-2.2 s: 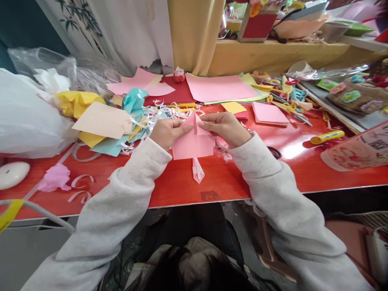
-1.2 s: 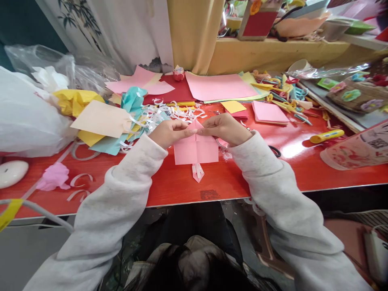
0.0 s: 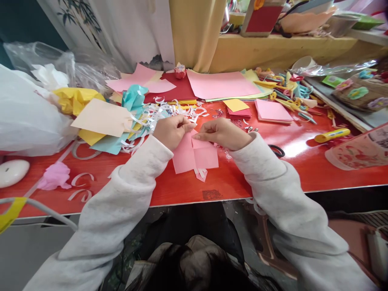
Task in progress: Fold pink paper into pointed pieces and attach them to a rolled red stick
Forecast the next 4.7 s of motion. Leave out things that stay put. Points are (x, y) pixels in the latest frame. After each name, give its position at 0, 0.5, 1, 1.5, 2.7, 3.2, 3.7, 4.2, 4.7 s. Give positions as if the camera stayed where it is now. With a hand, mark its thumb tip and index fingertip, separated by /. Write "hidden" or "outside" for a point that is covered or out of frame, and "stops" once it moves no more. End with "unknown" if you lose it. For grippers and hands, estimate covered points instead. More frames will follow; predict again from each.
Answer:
pink paper sheet being folded: (195, 154) (190, 144) (190, 147) (194, 140) (189, 135) (190, 139) (191, 141) (194, 142) (194, 144)
left hand: (193, 125)/(189, 130) (184, 114)/(180, 120) (193, 117)/(188, 121) (198, 130)/(191, 130) (192, 120)/(189, 110) (187, 112)/(192, 118) (195, 124)/(194, 121) (199, 128)/(196, 128) (200, 130)/(196, 127)
right hand: (191, 138)/(210, 139) (198, 137)/(217, 136) (193, 133)/(201, 136) (195, 130)/(206, 132) (201, 124)/(198, 125) (205, 121)/(199, 118) (202, 119)/(198, 122) (202, 113)/(203, 124) (202, 117)/(202, 126)

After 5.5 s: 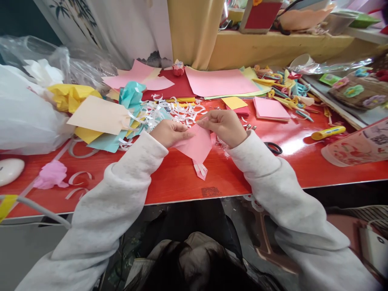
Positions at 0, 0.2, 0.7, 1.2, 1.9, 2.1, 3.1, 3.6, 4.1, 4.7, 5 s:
pink paper sheet being folded: (196, 144) (198, 142) (201, 141) (199, 148) (200, 141) (203, 150) (195, 108) (207, 100) (205, 109) (212, 109) (213, 106)
left hand: (198, 134)/(194, 135) (199, 139)/(194, 140) (197, 143)/(194, 148) (203, 134)/(193, 139) (201, 141)/(197, 143) (202, 139)/(197, 141) (177, 111)/(177, 104) (189, 115)/(188, 112) (187, 119)/(185, 120) (193, 124)/(196, 123) (193, 114)/(194, 125)
right hand: (196, 123)/(200, 127) (200, 121)/(201, 123) (202, 119)/(204, 121) (197, 125)/(203, 129) (201, 119)/(205, 123) (196, 127)/(200, 130) (228, 83)/(216, 97) (200, 109)/(201, 119) (195, 120)/(195, 122) (198, 115)/(195, 119) (198, 114)/(200, 121)

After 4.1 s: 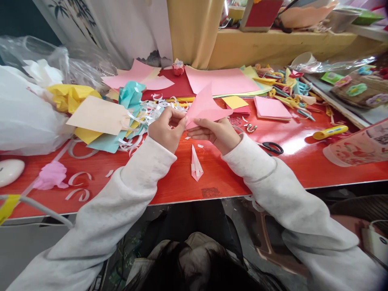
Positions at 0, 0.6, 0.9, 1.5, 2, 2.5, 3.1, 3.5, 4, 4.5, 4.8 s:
pink paper sheet being folded: (205, 108) (212, 108) (213, 106) (212, 105) (218, 106) (216, 108) (213, 107) (216, 106) (218, 106) stops
left hand: (187, 119)/(185, 120) (193, 124)/(196, 123) (193, 114)/(194, 124) (199, 118)/(193, 128) (194, 125)/(195, 121) (193, 117)/(195, 125) (199, 118)/(195, 130) (197, 122)/(194, 128) (196, 119)/(193, 125) (193, 123)/(193, 122) (189, 125)/(189, 123)
right hand: (194, 120)/(195, 122) (198, 115)/(195, 119) (198, 114)/(200, 121) (196, 117)/(197, 124) (201, 110)/(202, 119) (198, 112)/(201, 121) (196, 113)/(199, 124) (199, 112)/(201, 122) (202, 111)/(203, 120) (205, 109)/(204, 119) (201, 111)/(201, 119)

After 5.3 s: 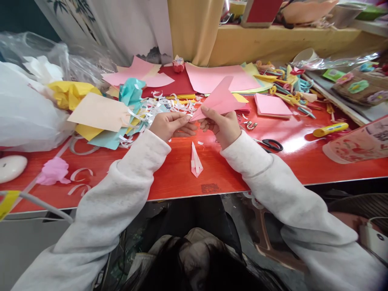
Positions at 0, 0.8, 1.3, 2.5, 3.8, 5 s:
pink paper sheet being folded: (219, 100) (220, 101) (214, 123) (190, 144) (195, 148) (189, 136)
left hand: (192, 117)/(194, 122) (190, 108)/(190, 118) (190, 121)/(188, 125) (186, 117)/(191, 106) (195, 123)/(189, 126) (188, 113)/(179, 118)
right hand: (202, 106)/(202, 115) (201, 106)/(200, 111) (256, 63)/(236, 67) (185, 126)/(201, 135) (185, 135)/(207, 136) (193, 138)/(204, 140)

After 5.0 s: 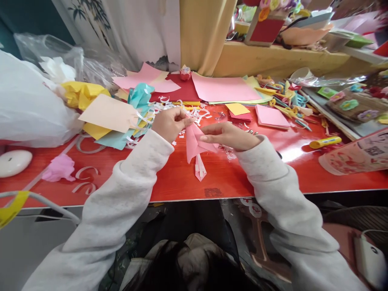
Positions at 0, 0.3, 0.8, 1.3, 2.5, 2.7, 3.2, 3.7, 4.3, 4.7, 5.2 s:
pink paper sheet being folded: (196, 141) (201, 130) (208, 123) (206, 123) (205, 123) (204, 124) (205, 123) stops
left hand: (196, 119)/(187, 124) (206, 130)/(201, 131) (195, 137)/(206, 129) (205, 140)/(203, 138) (204, 129)/(196, 133) (203, 130)/(195, 134) (200, 132)/(195, 132) (210, 135)/(200, 139) (198, 124)/(195, 126) (207, 133)/(195, 134) (203, 122)/(197, 126)
right hand: (200, 143)/(210, 145) (200, 129)/(214, 136) (206, 121)/(207, 123) (203, 130)/(206, 129) (204, 130)/(208, 132) (203, 130)/(209, 133) (201, 130)/(212, 133) (202, 123)/(203, 126) stops

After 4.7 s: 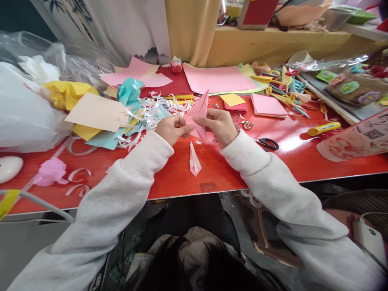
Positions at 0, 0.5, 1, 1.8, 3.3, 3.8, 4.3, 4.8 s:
pink paper sheet being folded: (199, 116) (199, 115) (184, 106) (189, 105) (187, 113) (186, 115) (183, 113) (184, 113)
left hand: (199, 127)/(187, 129) (193, 116)/(188, 120) (185, 110)/(180, 115) (194, 117)/(189, 114) (192, 118)/(186, 125) (194, 118)/(187, 127) (187, 116)/(185, 124) (192, 119)/(188, 123)
right hand: (192, 119)/(196, 120) (193, 118)/(195, 118) (201, 113)/(194, 112) (195, 113)/(193, 117) (189, 122)/(193, 123) (188, 123)/(197, 118) (188, 121)/(195, 127) (189, 123)/(197, 129)

